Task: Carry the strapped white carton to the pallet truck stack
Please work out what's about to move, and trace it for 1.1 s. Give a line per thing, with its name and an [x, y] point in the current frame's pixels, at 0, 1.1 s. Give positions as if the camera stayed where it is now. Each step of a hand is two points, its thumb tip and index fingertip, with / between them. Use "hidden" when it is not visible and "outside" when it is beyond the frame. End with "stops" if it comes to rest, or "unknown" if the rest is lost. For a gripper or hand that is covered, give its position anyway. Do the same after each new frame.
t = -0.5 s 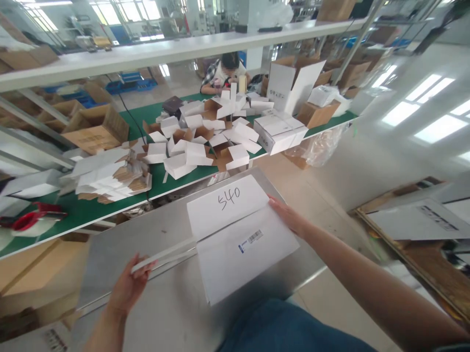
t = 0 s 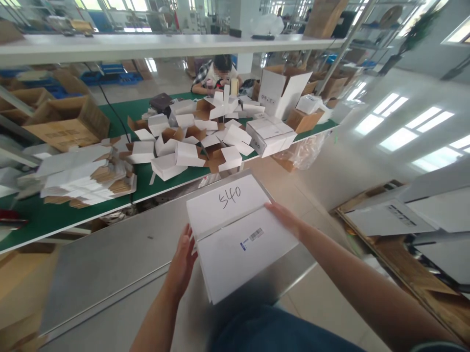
left hand: [189, 235]/[191, 225] [212, 194]/[208, 194]
right hand: [264, 204]/[258, 204] [274, 280]/[265, 262]

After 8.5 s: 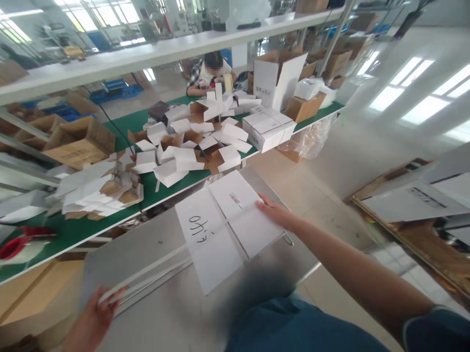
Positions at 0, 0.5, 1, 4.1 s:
white carton marked 540: [229, 229] [236, 223] [238, 220] hidden

